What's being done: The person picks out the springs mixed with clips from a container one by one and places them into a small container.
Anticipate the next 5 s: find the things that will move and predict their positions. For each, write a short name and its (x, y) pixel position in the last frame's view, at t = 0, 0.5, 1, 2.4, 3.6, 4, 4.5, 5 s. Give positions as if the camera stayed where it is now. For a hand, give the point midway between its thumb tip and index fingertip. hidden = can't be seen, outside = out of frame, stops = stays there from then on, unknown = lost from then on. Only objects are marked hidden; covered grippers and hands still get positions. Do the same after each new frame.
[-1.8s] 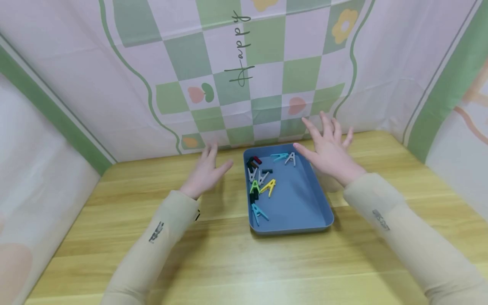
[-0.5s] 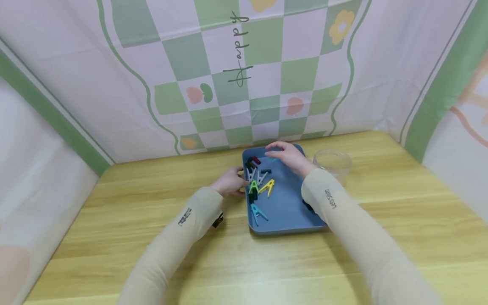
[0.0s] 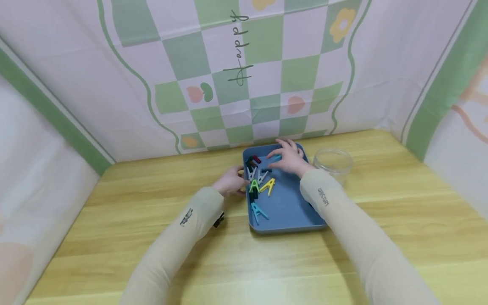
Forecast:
dark green spring: (267, 170) (267, 170) (266, 170) (265, 160) (276, 133) (287, 125) (309, 128) (320, 135)
right hand: (278, 163) (278, 168) (279, 172) (279, 161) (290, 135) (302, 126) (322, 129) (334, 135)

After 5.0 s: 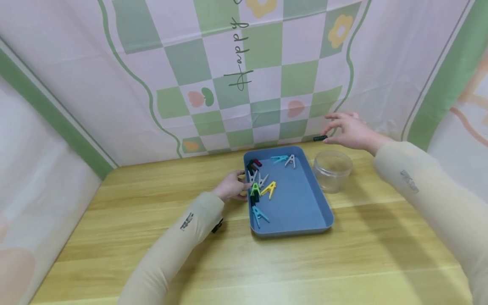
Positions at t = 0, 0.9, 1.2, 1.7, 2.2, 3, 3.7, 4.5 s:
dark green spring: (319, 138) (328, 154) (327, 156) (320, 176) hidden hidden hidden hidden
right hand: (334, 138) (342, 154) (341, 157) (338, 156) (335, 154) (300, 157) (270, 170) (267, 190)

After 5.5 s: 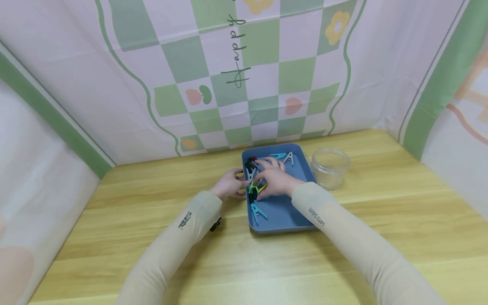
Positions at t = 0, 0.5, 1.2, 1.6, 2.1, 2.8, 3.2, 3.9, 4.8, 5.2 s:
dark green spring: (255, 194) (255, 194) (254, 193) (255, 193) (255, 193) (256, 189) (256, 185) (258, 178) (264, 165) (267, 158)
right hand: (265, 193) (266, 195) (265, 196) (266, 195) (266, 195) (267, 191) (267, 187) (269, 179) (275, 167) (279, 161)

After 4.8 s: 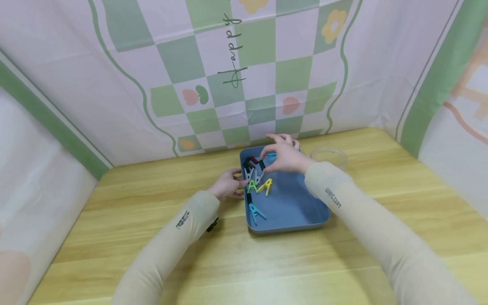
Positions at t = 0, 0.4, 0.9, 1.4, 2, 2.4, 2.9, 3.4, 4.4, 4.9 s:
dark green spring: (262, 165) (265, 158) (274, 153) (288, 147) (311, 148) (324, 151) (326, 154) (324, 154) (329, 185) (329, 185)
right hand: (273, 167) (277, 161) (286, 154) (301, 148) (323, 150) (335, 153) (337, 156) (337, 156) (332, 153) (322, 152)

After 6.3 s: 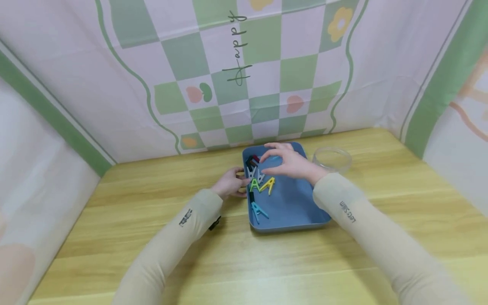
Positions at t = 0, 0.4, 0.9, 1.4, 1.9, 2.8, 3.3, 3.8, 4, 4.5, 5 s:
right hand: (272, 168) (268, 173) (264, 185) (264, 190) (262, 192) (261, 194) (262, 197) stops

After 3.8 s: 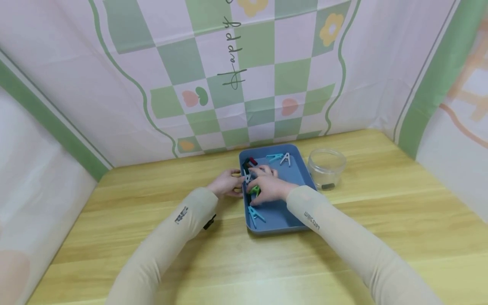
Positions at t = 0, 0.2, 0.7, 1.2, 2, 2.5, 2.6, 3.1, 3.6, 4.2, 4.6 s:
dark green spring: (249, 199) (249, 199) (249, 199) (249, 199) (251, 198) (251, 197) (251, 196) (252, 192) (254, 188) (259, 179) (267, 171)
right hand: (259, 199) (259, 199) (259, 200) (260, 201) (260, 201) (260, 199) (260, 198) (261, 194) (264, 189) (269, 180) (277, 171)

